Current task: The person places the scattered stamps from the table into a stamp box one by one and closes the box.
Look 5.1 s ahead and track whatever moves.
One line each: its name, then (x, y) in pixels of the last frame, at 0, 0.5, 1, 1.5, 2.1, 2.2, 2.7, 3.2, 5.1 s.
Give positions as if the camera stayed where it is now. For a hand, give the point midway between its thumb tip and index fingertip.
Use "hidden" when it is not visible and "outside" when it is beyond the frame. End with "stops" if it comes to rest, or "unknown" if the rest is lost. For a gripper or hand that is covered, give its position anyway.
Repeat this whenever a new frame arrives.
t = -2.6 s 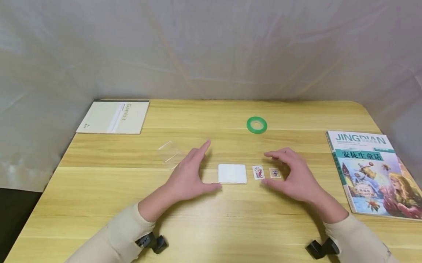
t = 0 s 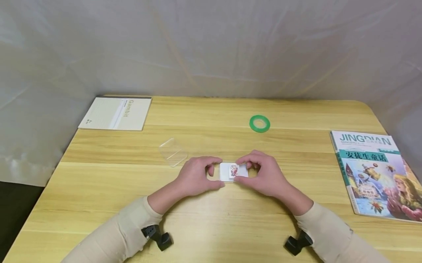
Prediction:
right hand: (237, 172) (232, 173) (232, 173) (233, 172) (255, 170) (260, 170) (276, 172) (278, 172) (277, 177)

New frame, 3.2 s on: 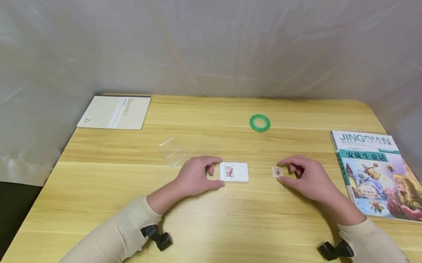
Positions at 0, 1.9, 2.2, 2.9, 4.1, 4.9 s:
orange stamp with dark emblem: (278, 172) (276, 176) (269, 175) (250, 172) (244, 172) (244, 171)
right hand: (279, 172) (277, 177) (272, 176) (253, 173) (244, 171) (243, 171)

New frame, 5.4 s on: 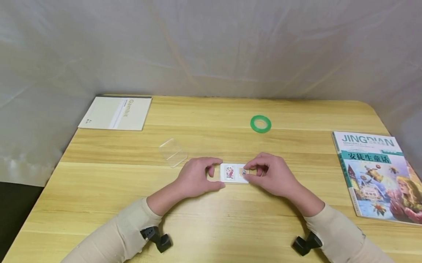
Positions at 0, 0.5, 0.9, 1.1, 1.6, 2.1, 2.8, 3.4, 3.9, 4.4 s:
clear plastic box lid: (173, 153) (173, 153) (173, 153) (173, 153) (173, 153) (173, 153) (182, 161) (190, 163) (191, 167) (196, 171)
left hand: (225, 174) (225, 174) (225, 174) (225, 175) (196, 163) (163, 152) (173, 159) (185, 160) (186, 164) (189, 172)

